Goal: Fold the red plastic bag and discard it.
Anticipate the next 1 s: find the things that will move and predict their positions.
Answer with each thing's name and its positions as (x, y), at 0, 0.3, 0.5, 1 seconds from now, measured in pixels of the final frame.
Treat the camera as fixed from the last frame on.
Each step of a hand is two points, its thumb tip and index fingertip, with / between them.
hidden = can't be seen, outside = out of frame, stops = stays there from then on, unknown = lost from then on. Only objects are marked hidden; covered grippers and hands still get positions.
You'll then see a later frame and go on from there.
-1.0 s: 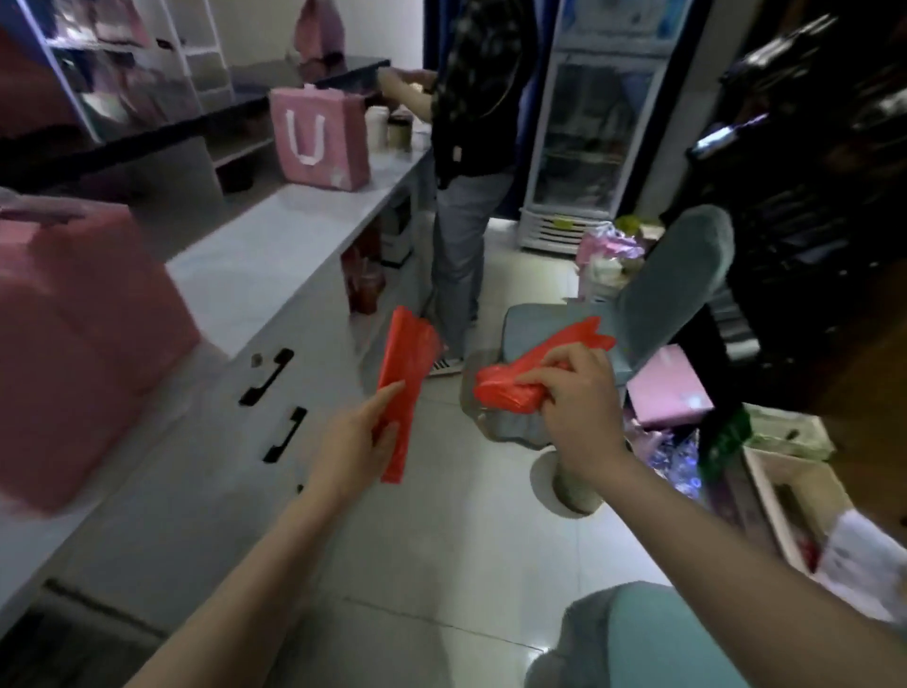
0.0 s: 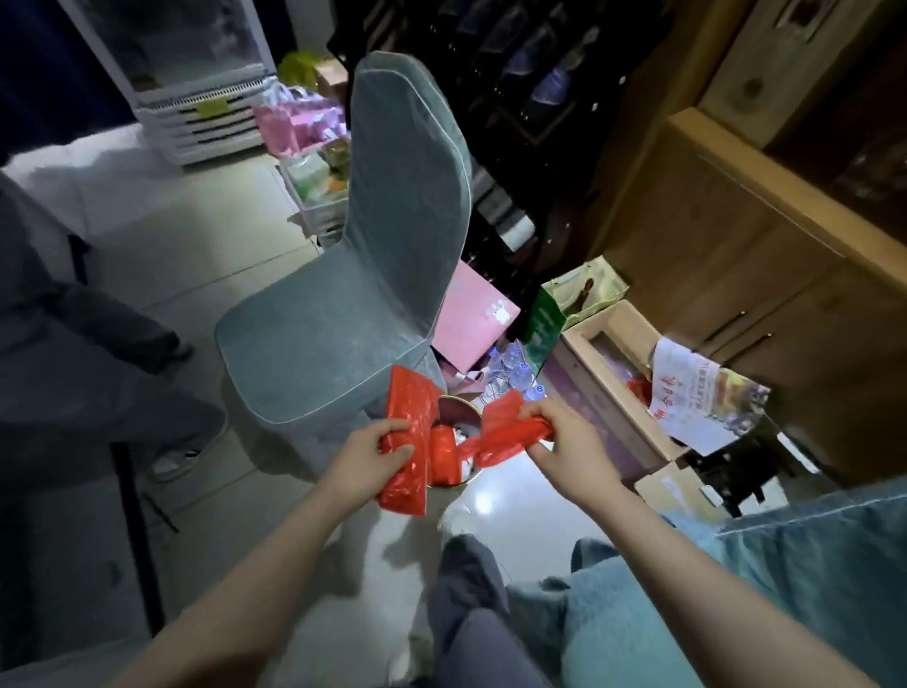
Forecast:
flat folded red plastic bag: (410, 438) (417, 394) (421, 388) (443, 395)
crumpled red plastic bag: (505, 433) (488, 388) (476, 385) (463, 400)
left hand: (408, 449)/(411, 426) (415, 395)/(414, 388) (422, 384)/(423, 382) (448, 399)/(448, 399)
right hand: (531, 446)/(517, 426) (510, 394)/(498, 383) (498, 391)/(486, 376) (480, 395)/(467, 389)

